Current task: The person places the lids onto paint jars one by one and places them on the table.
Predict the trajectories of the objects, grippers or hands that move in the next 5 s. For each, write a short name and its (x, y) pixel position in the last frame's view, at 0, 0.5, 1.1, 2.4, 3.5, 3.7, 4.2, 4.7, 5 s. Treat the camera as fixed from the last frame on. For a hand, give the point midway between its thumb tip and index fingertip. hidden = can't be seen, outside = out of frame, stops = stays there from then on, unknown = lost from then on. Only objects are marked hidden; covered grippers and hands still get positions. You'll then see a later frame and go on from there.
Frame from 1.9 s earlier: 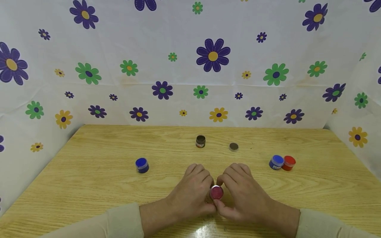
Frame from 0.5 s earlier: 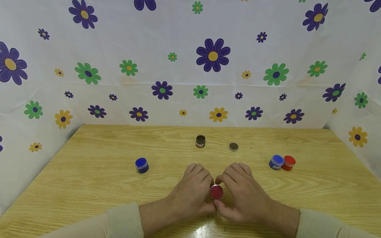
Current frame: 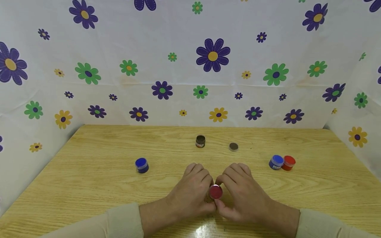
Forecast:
dark red paint jar with lid: (215, 192) (215, 193) (211, 190) hidden (165, 156) stops
dark brown paint jar: (201, 141) (201, 141) (201, 141) (201, 141) (196, 171) (194, 189) (211, 201) (211, 194) (212, 196)
brown jar lid: (233, 147) (233, 147) (233, 147) (233, 146) (230, 173) (231, 192) (227, 200) (216, 195) (215, 195)
left hand: (205, 191) (204, 192) (202, 189) (187, 146) (188, 170) (188, 186) (203, 199) (205, 192) (205, 192)
right hand: (209, 188) (209, 188) (210, 185) (227, 145) (221, 172) (221, 190) (218, 196) (209, 191) (208, 191)

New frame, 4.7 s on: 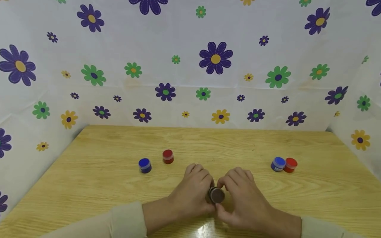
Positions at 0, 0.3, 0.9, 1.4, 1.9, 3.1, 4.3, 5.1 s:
dark brown paint jar: (213, 195) (214, 197) (216, 200) (215, 197) (216, 198) (216, 200) (217, 200) (219, 203)
brown jar lid: (218, 196) (217, 196) (219, 199) (217, 196) (218, 198) (219, 200) (218, 199) (221, 203)
left hand: (207, 193) (207, 193) (208, 195) (207, 193) (208, 194) (209, 195) (209, 196) (213, 199)

